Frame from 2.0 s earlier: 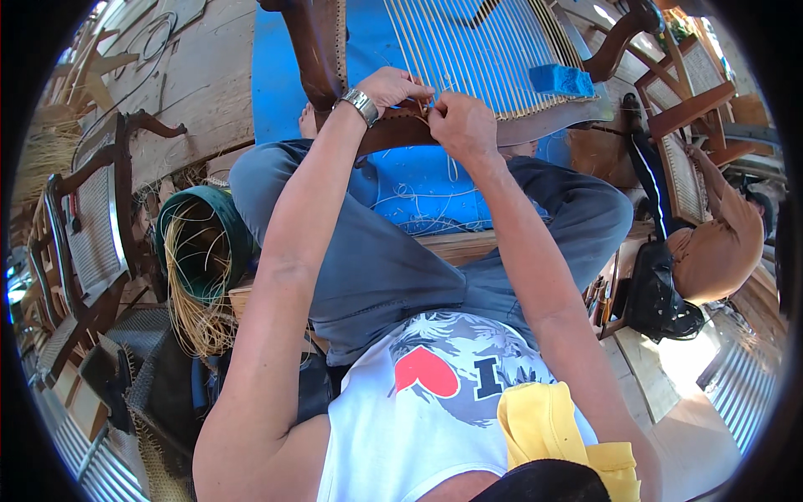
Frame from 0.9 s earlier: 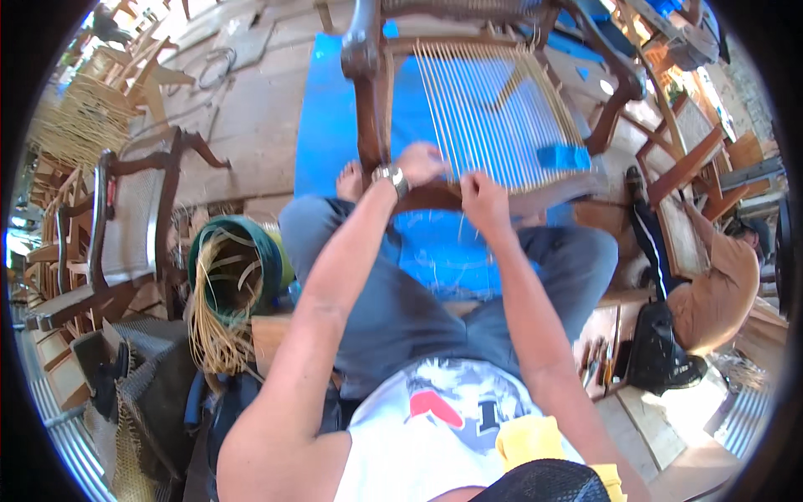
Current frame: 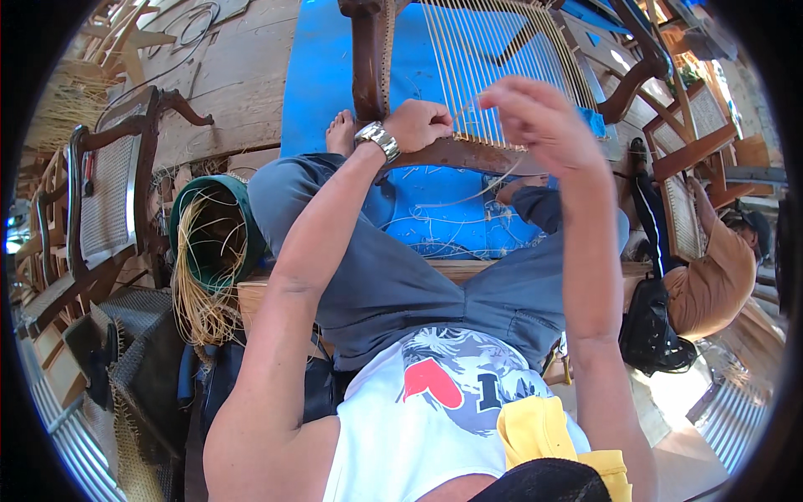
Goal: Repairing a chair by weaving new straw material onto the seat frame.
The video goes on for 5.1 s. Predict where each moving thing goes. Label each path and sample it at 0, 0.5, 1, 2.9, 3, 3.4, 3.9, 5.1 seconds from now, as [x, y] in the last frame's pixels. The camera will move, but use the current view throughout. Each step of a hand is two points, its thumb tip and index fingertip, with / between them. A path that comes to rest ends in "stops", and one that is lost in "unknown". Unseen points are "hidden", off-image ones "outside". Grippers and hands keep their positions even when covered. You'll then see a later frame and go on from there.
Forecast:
thin straw weaving strand: [474, 103] [600, 137] [416, 37] hidden hidden [496, 83] hidden hidden
left hand: [450, 129]/[448, 126] [447, 114]/[443, 117] [415, 85]/[416, 88] unknown

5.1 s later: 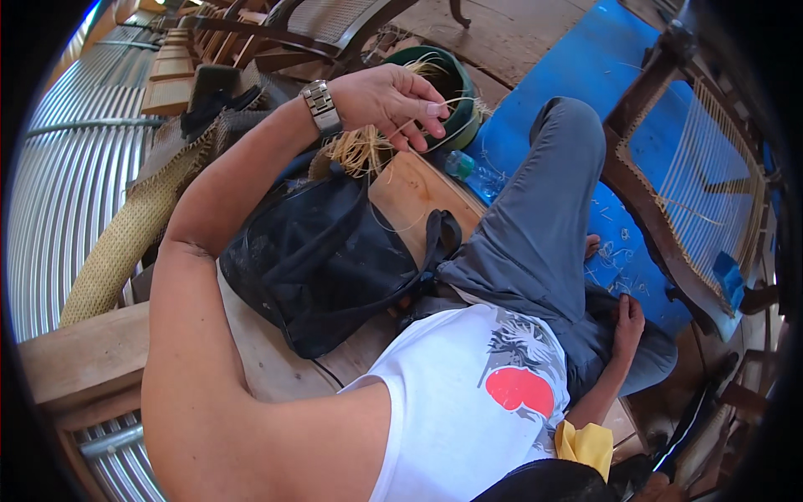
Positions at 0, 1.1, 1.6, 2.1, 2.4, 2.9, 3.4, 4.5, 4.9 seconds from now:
bundle of straw strands: [361, 141] [408, 128] [407, 131] [408, 133] [412, 128] [415, 128] [421, 131] [409, 129] [409, 130]
left hand: [437, 115]/[440, 117] [417, 106]/[418, 109] [417, 108]/[423, 107] [421, 108]/[427, 106] [424, 108]/[429, 105] [429, 107]/[432, 107] [434, 110]/[436, 108] [427, 99]/[427, 105] [418, 99]/[419, 104]
right hand: [624, 295]/[619, 296] [613, 191]/[599, 172] [418, 161]/[416, 161] [424, 182]/[427, 182] [407, 164]/[409, 169] [421, 166]/[438, 162] [414, 167]/[424, 167] [430, 161]/[433, 166] [434, 160]/[433, 160]

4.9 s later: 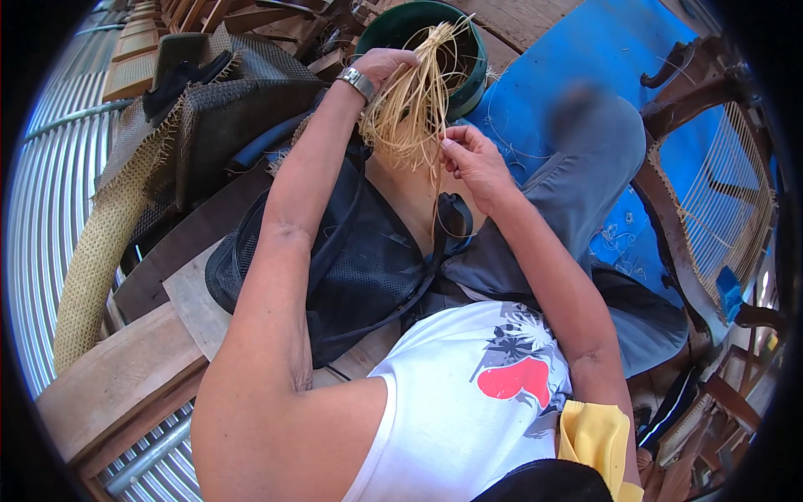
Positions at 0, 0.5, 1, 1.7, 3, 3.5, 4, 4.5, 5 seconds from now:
bundle of straw strands: [409, 98] [424, 79] [417, 73] [338, 87] stops
long straw strand: [442, 125] [459, 100] [583, 200] [599, 262] [693, 321] [674, 242] [690, 205] [663, 267] [653, 231]
left hand: [419, 62]/[419, 67] [432, 44]/[418, 49] [398, 41]/[368, 56] outside [682, 281]/[679, 272] [597, 83]/[581, 88] outside [656, 222]/[639, 211] [595, 121]/[577, 116]
right hand: [442, 137]/[440, 137] [453, 152]/[451, 136] [696, 487]/[699, 479] [696, 391]/[706, 376] [719, 336]/[742, 315] [697, 400]/[698, 395] [702, 388]/[704, 392] [669, 310]/[666, 306] [677, 312]/[674, 310]

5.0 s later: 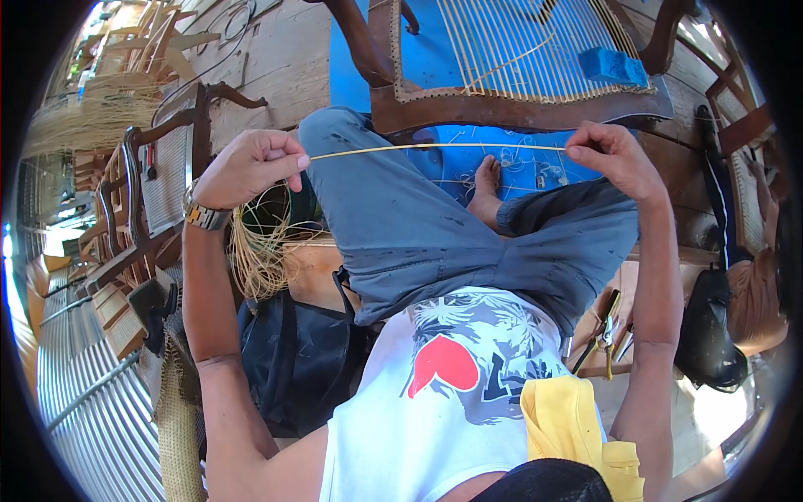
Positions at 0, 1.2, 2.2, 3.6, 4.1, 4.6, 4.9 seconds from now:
long straw strand: [437, 146] [571, 130] [522, 82] [590, 183] [512, 153] [589, 200] [583, 194]
small knife with pale handle: [632, 334] [632, 334] [641, 329] [672, 186] [677, 258] [573, 254] [552, 243]
left hand: [305, 158]/[304, 164] [444, 151]/[445, 151] [447, 1]/[456, 2] [499, 219]/[504, 221] [479, 161]/[468, 158] [538, 211]/[535, 227] [513, 209]/[516, 207]
right hand: [573, 153]/[572, 155] [723, 181]/[735, 159] [622, 330]/[632, 333] [669, 152]/[661, 148] [685, 239]/[673, 228] [563, 235]/[549, 224] [540, 224]/[531, 209]

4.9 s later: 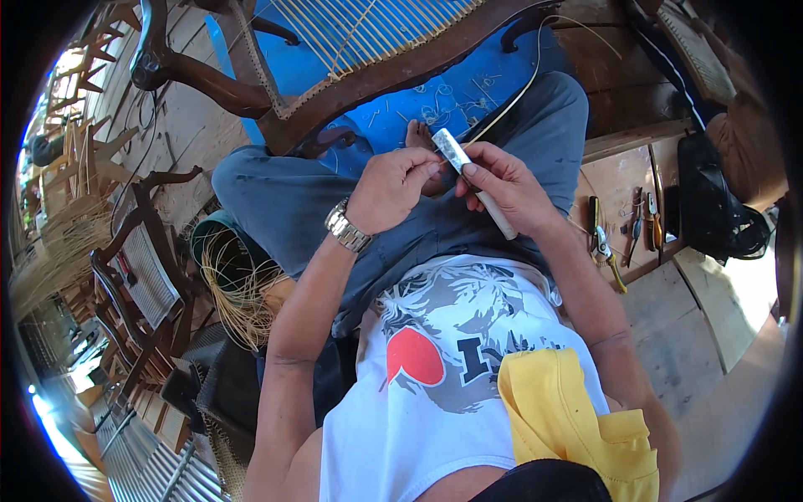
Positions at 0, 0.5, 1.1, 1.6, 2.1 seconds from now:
long straw strand: [499, 117] [506, 123] [493, 147] [517, 84] [534, 121]
small knife with pale handle: [474, 183] [469, 188] [576, 131] [512, 144] [527, 164]
left hand: [433, 166]/[438, 162] [429, 174]/[432, 178] [388, 219]/[391, 221] [474, 132]/[475, 110] [458, 170]/[455, 168]
right hand: [466, 168]/[452, 157] [463, 171]/[449, 159] [569, 111]/[562, 96] [515, 121]/[503, 109] [521, 142]/[512, 133]

